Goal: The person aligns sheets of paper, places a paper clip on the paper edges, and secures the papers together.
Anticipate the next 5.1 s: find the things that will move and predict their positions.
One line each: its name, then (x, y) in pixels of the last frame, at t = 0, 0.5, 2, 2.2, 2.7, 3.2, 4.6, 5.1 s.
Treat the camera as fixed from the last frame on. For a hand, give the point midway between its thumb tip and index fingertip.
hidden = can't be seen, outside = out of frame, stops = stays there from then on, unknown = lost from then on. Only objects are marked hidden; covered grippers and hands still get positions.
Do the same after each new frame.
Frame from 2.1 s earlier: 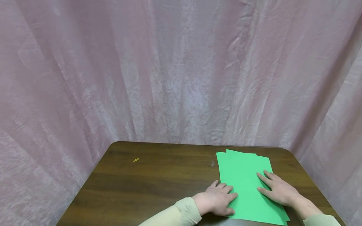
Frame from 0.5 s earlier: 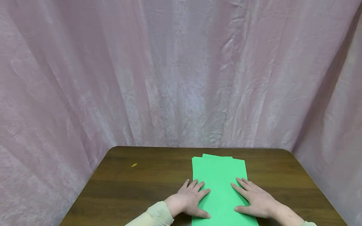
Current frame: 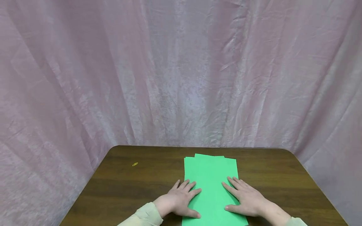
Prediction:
stack of green paper sheets: (212, 188) (205, 189) (199, 188) (199, 188) (199, 188) (199, 188) (197, 185) (198, 184)

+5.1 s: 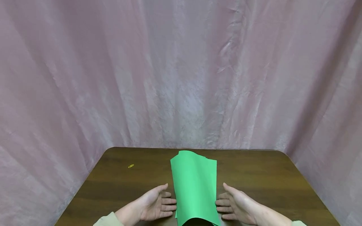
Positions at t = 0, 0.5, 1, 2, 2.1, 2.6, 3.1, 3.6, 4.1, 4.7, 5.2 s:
left hand: (169, 190) (175, 192) (179, 194) (180, 191) (179, 190) (177, 189) (178, 195) (177, 189) (177, 188) (177, 185) (177, 178)
right hand: (219, 191) (216, 191) (216, 190) (217, 191) (216, 191) (213, 190) (212, 195) (212, 194) (213, 187) (213, 186) (215, 178)

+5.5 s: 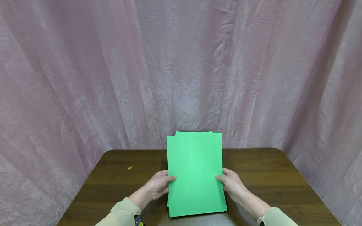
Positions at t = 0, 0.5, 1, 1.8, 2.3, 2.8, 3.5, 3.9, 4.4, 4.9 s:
stack of green paper sheets: (196, 175) (196, 169) (197, 166) (198, 160) (198, 154) (197, 150) (196, 152) stops
left hand: (176, 175) (175, 169) (175, 167) (176, 162) (176, 160) (176, 158) (176, 159) stops
right hand: (214, 172) (214, 167) (214, 166) (216, 161) (214, 159) (212, 158) (213, 159) stops

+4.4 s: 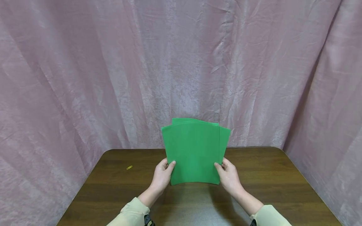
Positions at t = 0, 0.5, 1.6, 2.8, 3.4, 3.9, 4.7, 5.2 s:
left hand: (174, 160) (174, 161) (175, 164) (176, 167) (177, 167) (174, 159) (171, 142) (172, 143)

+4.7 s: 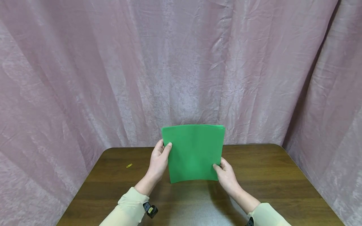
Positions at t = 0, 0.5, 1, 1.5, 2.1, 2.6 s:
left hand: (170, 140) (171, 141) (173, 144) (175, 152) stops
right hand: (211, 161) (212, 153) (214, 148) (214, 145) (216, 128) (197, 123)

